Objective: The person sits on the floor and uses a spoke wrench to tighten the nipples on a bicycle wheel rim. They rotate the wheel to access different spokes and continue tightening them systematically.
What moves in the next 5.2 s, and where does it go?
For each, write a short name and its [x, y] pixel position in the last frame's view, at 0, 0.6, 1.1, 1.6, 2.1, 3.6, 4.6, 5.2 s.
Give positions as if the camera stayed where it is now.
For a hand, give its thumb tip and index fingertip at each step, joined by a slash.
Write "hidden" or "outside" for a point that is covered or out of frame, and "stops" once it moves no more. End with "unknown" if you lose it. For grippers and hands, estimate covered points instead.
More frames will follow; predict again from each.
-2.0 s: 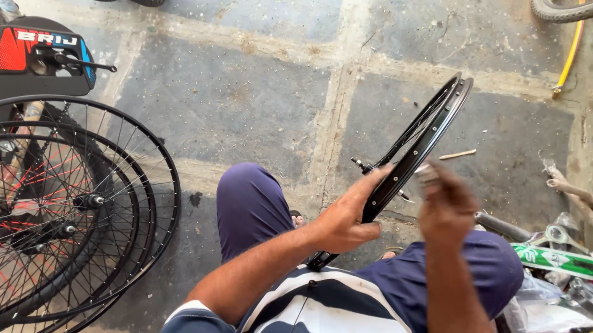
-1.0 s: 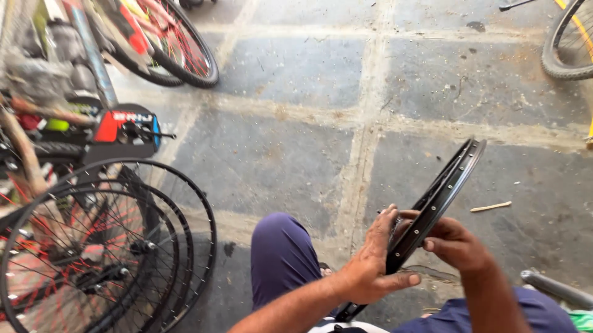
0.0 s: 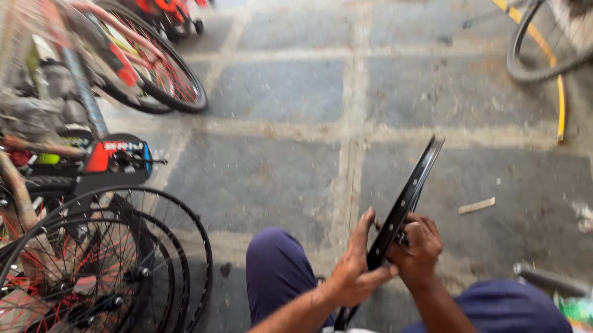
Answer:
black spoked bicycle wheel without tire: [395, 222] [409, 220] [409, 222] [392, 223] [397, 221] [408, 219] stops
small silver spoke wrench: [403, 239] [421, 245] [419, 246] [416, 247] [414, 248] hidden hidden hidden
left hand: [394, 271]/[367, 213] [409, 286]/[377, 219] [408, 288]/[377, 222] [392, 271]/[361, 213] [396, 277]/[366, 217] [406, 282]/[376, 219] [409, 285]/[379, 220] [411, 283]/[381, 220]
right hand: [386, 230]/[398, 227] [405, 255]/[404, 220] [390, 235]/[396, 217] [393, 236]/[389, 214] [394, 242]/[399, 236] [409, 242]/[406, 232] [423, 240]/[409, 222] [417, 243]/[411, 230]

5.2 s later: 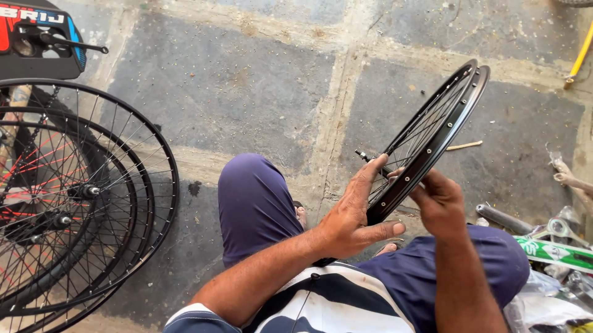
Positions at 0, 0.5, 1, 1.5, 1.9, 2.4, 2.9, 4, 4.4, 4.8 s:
black spoked bicycle wheel without tire: [410, 159] [413, 158] [403, 159] [404, 156] [397, 156] [407, 158] [410, 156] [415, 155] [416, 158] [407, 157]
small silver spoke wrench: hidden hidden [433, 155] [416, 168] [404, 178] hidden hidden hidden hidden hidden
left hand: [400, 229]/[378, 159] [403, 230]/[381, 159] [371, 230]/[384, 172] [401, 218]/[379, 142] [399, 215]/[375, 143] [403, 227]/[380, 147] [410, 229]/[386, 151] [414, 229]/[391, 151] [410, 231]/[390, 155] [401, 224]/[381, 151]
right hand: [408, 185]/[404, 170] [386, 174]/[415, 170] [442, 167]/[444, 159] [402, 181]/[393, 160] [381, 179]/[387, 156] [401, 196]/[390, 170] [383, 177]/[389, 154] [408, 204]/[396, 178] [392, 198]/[383, 173] [407, 203]/[384, 178]

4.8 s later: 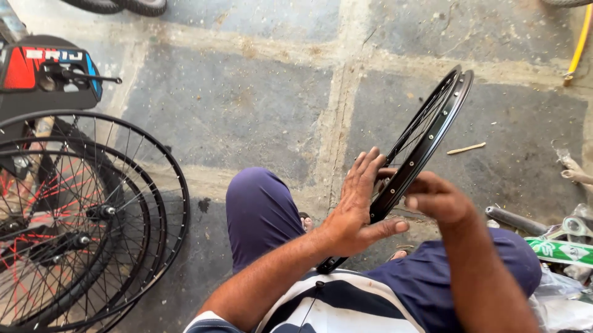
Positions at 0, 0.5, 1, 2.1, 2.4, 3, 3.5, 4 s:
black spoked bicycle wheel without tire: [405, 162] [403, 164] [398, 161] [390, 158] [389, 161] [385, 170] [392, 169] [399, 167]
left hand: [403, 228]/[379, 157] [371, 248]/[375, 192] [380, 230]/[372, 159] [387, 210]/[374, 152] [386, 209]/[375, 156] [387, 217]/[375, 160] [393, 225]/[382, 164] [400, 225]/[389, 163]
right hand: [409, 207]/[385, 184] [407, 173]/[397, 168] [393, 194]/[391, 179] [379, 177]/[381, 162] [370, 172]/[377, 152] [367, 188]/[386, 184] [380, 201]/[380, 172] [381, 188]/[388, 167]

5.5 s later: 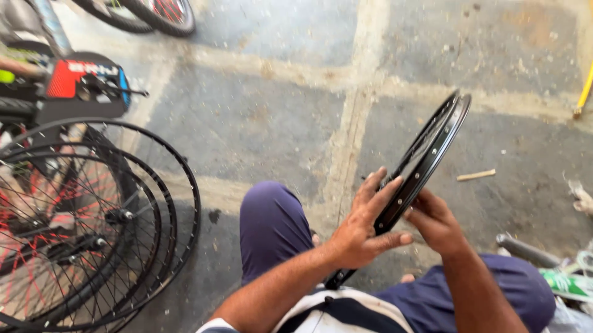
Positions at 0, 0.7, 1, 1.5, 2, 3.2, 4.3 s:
small silver spoke wrench: hidden hidden [410, 204] [418, 211] [424, 197] [412, 199] hidden
left hand: [408, 241]/[396, 180] [404, 234]/[393, 177] [402, 233]/[392, 176] [408, 244]/[397, 180] [378, 237]/[386, 178] [410, 228]/[400, 172] [410, 223]/[401, 167]
right hand: [407, 210]/[402, 186] [404, 197]/[396, 182] [394, 208]/[394, 184] [401, 208]/[405, 196] [424, 208]/[432, 196] [406, 192]/[390, 177] [402, 194]/[394, 174]

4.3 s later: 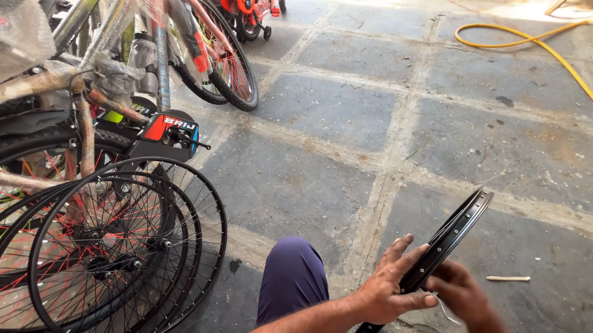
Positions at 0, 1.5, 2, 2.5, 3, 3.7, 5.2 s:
black spoked bicycle wheel without tire: [427, 261] [430, 260] [436, 260] stops
small silver spoke wrench: hidden [439, 295] hidden hidden hidden [448, 273] hidden
left hand: [432, 303]/[424, 247] [435, 314]/[416, 246] [436, 315]/[414, 247] [440, 325]/[416, 249] [435, 323]/[411, 249] outside/[402, 287] [432, 325]/[408, 248]
right hand: [426, 278]/[418, 256] [444, 278]/[433, 263] [431, 280]/[449, 283] [446, 291]/[431, 269] [433, 296]/[424, 270] [449, 270]/[450, 263] [439, 289]/[427, 265]

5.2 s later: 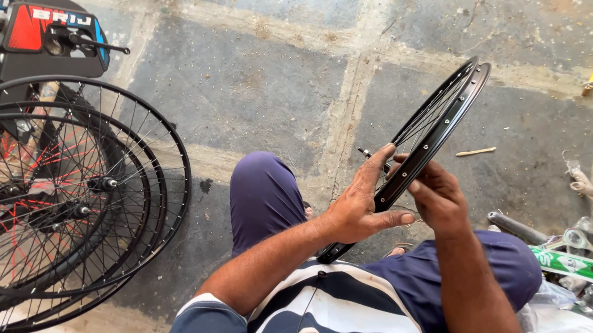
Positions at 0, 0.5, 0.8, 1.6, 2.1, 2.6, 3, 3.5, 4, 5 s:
left hand: [408, 221]/[384, 147] [410, 222]/[388, 148] [409, 221]/[384, 147] [404, 219]/[383, 151] [405, 219]/[381, 148] [407, 223]/[385, 150] [409, 224]/[387, 152] [410, 225]/[387, 151] [396, 232]/[380, 160] [398, 223]/[391, 148]
right hand: [415, 182]/[404, 160] [401, 176]/[412, 171] [411, 180]/[403, 158] [390, 182]/[399, 163] [413, 182]/[401, 158] [399, 181]/[400, 170] [395, 180]/[406, 165] [418, 180]/[402, 162] [398, 176]/[409, 167] [418, 188]/[415, 159]

